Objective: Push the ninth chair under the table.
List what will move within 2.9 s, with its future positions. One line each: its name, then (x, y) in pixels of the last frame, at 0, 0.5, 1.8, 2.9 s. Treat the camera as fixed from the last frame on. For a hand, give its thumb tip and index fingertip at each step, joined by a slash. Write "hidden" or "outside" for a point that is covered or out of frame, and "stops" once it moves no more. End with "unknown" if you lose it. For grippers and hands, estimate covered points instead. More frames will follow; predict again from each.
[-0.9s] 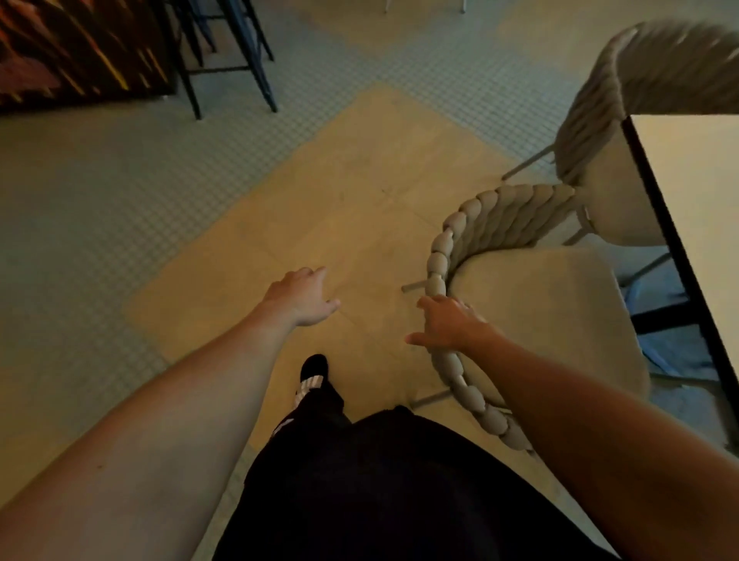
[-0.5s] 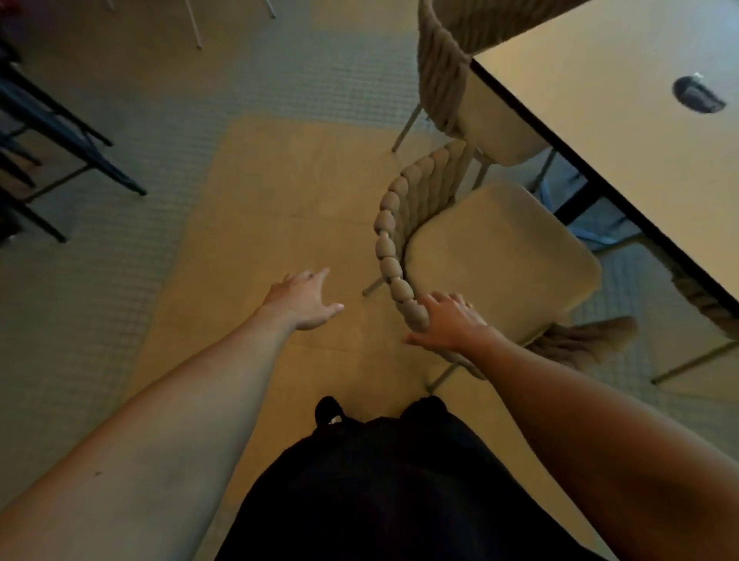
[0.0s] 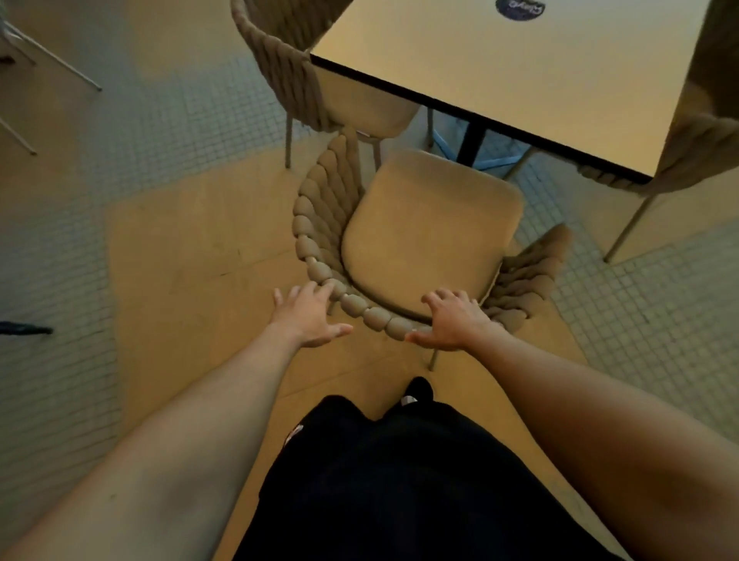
beige woven-back chair: (421, 241) (419, 243) (447, 222) (447, 221)
left hand: (355, 325)/(333, 283) (354, 320)/(363, 288) (381, 287)/(391, 281) (377, 285)/(379, 278)
right hand: (405, 334)/(425, 300) (404, 347)/(429, 328) (444, 324)/(463, 313) (434, 329)/(454, 319)

